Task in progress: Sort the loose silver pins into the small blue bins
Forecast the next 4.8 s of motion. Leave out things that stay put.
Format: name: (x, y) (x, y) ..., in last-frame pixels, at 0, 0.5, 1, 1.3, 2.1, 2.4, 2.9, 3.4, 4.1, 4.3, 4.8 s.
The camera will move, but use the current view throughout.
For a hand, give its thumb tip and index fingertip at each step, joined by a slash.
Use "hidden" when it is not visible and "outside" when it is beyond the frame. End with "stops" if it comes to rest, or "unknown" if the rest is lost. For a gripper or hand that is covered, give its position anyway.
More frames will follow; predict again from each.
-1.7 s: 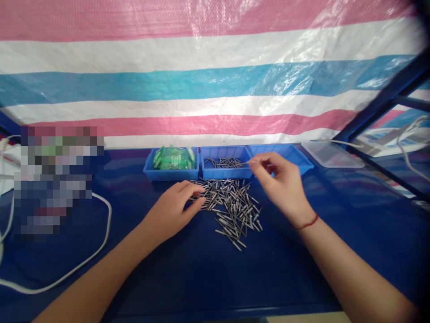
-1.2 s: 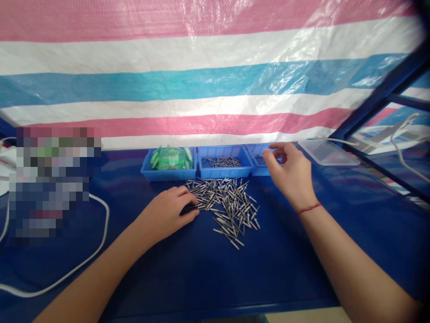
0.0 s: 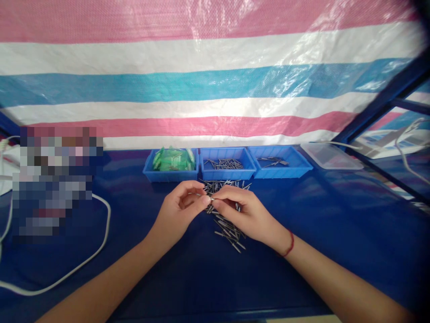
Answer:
silver pin: hidden hidden hidden hidden hidden hidden (210, 199) (213, 198) (212, 197) (233, 170) hidden
left hand: (209, 199)/(204, 193) (209, 198)/(206, 198) (207, 199)/(206, 197) (209, 201)/(208, 197) (201, 208)/(200, 208) (202, 207)/(200, 208) (205, 199)/(207, 202) (211, 205)/(214, 208) (206, 200)/(208, 199) (202, 197)/(204, 194) (200, 208)/(199, 209)
right hand: (215, 204)/(210, 210) (215, 202)/(211, 205) (218, 199)/(215, 200) (221, 195)/(221, 200) (244, 173)/(242, 167) (232, 184)/(229, 179) (214, 204)/(214, 203) (218, 200)/(219, 204) (218, 201)/(214, 205) (241, 177)/(237, 180) (259, 163)/(256, 162)

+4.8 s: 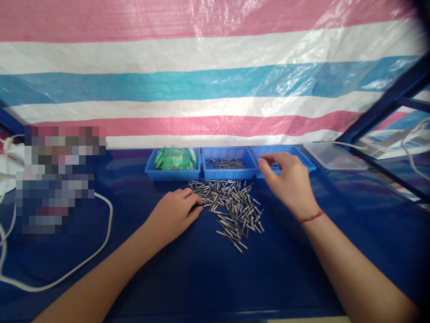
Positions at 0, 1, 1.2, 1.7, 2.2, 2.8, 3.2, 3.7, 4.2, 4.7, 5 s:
silver pin: hidden (213, 199) (213, 198) (215, 196) (253, 154) hidden hidden hidden hidden hidden hidden
left hand: (201, 207)/(200, 208) (209, 201)/(208, 200) (207, 200)/(208, 201) (207, 198)/(210, 197) (206, 199)/(209, 198) (210, 211)/(209, 210) (208, 208)/(207, 212) (210, 200)/(209, 199) stops
right hand: (260, 163)/(258, 162) (214, 206)/(212, 214) (214, 205)/(211, 211) (218, 199)/(218, 200) (261, 159)/(259, 160) (237, 183)/(232, 184) (217, 207)/(214, 210) (216, 202)/(215, 207) (215, 203)/(211, 206) (215, 204)/(211, 207) (217, 201)/(215, 203)

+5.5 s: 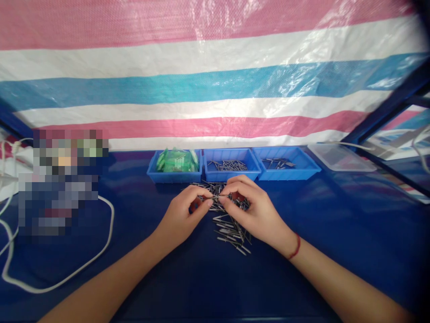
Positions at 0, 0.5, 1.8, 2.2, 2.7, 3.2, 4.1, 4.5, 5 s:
silver pin: (217, 196) (270, 159) hidden hidden hidden hidden hidden hidden hidden
silver pin: hidden hidden (215, 196) (218, 198) (218, 197) (265, 152) hidden hidden hidden
silver pin: hidden hidden hidden hidden hidden hidden hidden (209, 195) (221, 184)
left hand: (210, 203)/(211, 199) (204, 204)/(207, 200) (207, 198)/(208, 200) (213, 206)/(213, 205) (212, 203)/(213, 203) (197, 201)/(197, 198) (182, 200)/(183, 202) (206, 198)/(204, 201) (221, 191)/(222, 190)
right hand: (226, 197)/(224, 198) (276, 156)/(278, 156) (222, 198)/(224, 202) (225, 198)/(227, 203) (225, 202)/(225, 204) (270, 162)/(268, 163) (239, 185)/(235, 186) (222, 201)/(222, 199) (227, 185)/(228, 191)

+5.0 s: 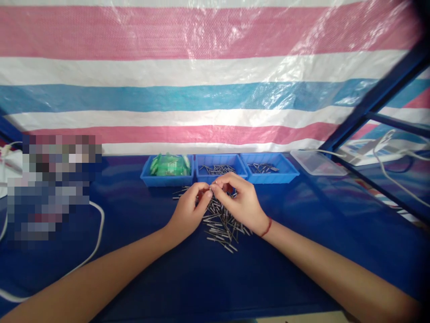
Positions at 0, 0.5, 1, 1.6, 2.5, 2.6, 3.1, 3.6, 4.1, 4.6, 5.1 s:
silver pin: (210, 188) (213, 192) (213, 191) (252, 164) hidden hidden hidden hidden hidden hidden hidden
silver pin: hidden hidden hidden hidden hidden hidden (215, 191) (215, 192) (214, 193) (248, 162) hidden
pile of silver pins: (221, 217) (221, 217) (221, 217) (221, 217) (221, 217) (221, 217) (221, 217) (221, 217) (221, 217) (224, 211) (224, 206)
left hand: (210, 195)/(212, 194) (210, 197)/(211, 198) (206, 194)/(208, 194) (213, 210)/(215, 203) (211, 201)/(216, 198) (207, 197)/(213, 193) (209, 198)/(212, 195) (210, 198)/(212, 198) (209, 196)/(209, 196) (228, 239)/(229, 213) (223, 224)/(207, 190)
right hand: (215, 189)/(217, 193) (218, 195)/(216, 197) (218, 197)/(216, 199) (256, 162)/(258, 161) (228, 190)/(226, 195) (227, 192)/(224, 194) (220, 192)/(219, 195) (221, 194)/(218, 197) (217, 197)/(216, 200) (253, 164)/(254, 163) (246, 236)/(241, 204)

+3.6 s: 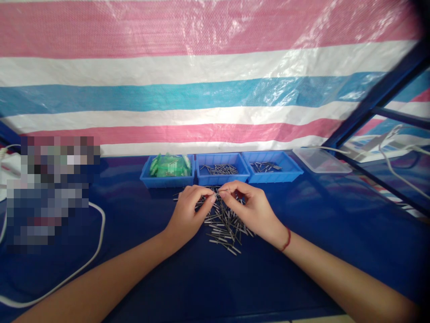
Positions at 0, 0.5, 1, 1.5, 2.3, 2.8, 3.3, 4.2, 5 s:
silver pin: (217, 193) (216, 193) (250, 161) hidden hidden hidden hidden hidden hidden
pile of silver pins: (224, 219) (224, 219) (227, 214) (226, 207) (223, 206) (220, 215) stops
silver pin: hidden hidden hidden hidden hidden (227, 197) (225, 189) (216, 200) (221, 198)
left hand: (212, 199)/(214, 199) (210, 197)/(211, 197) (232, 242)/(231, 214) (226, 225)/(209, 191) (224, 223)/(216, 196) (220, 216)/(219, 201) (213, 203)/(211, 190) (210, 202)/(213, 201) (214, 205)/(217, 200)
right hand: (223, 195)/(220, 198) (219, 197)/(218, 201) (256, 162)/(256, 162) (250, 237)/(243, 204) (237, 205)/(230, 206) (231, 199)/(225, 197) (229, 194)/(230, 192) (219, 206)/(216, 208) (228, 198)/(226, 198)

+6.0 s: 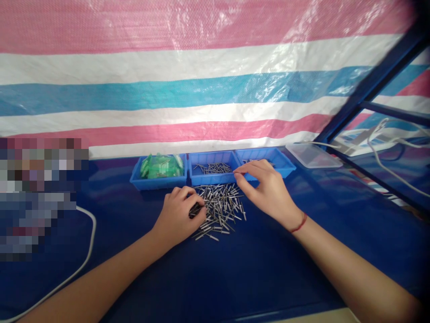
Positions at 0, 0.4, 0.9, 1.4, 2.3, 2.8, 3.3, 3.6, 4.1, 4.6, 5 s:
left hand: (203, 208)/(203, 207) (202, 203)/(203, 205) (206, 206)/(207, 204) (210, 209)/(211, 208) (204, 204)/(204, 200) (204, 206)/(203, 193) (213, 221)/(217, 211) (213, 219)/(219, 218) (205, 205)/(211, 205) (206, 205)/(207, 204) (205, 204)/(208, 203)
right hand: (239, 176)/(234, 178) (223, 194)/(220, 199) (214, 205)/(212, 206) (215, 205)/(216, 207) (218, 199)/(217, 202) (216, 202)/(212, 205) (246, 164)/(241, 166) (228, 182)/(224, 185) (215, 210)/(211, 215) (213, 210)/(209, 214) (214, 207)/(212, 213)

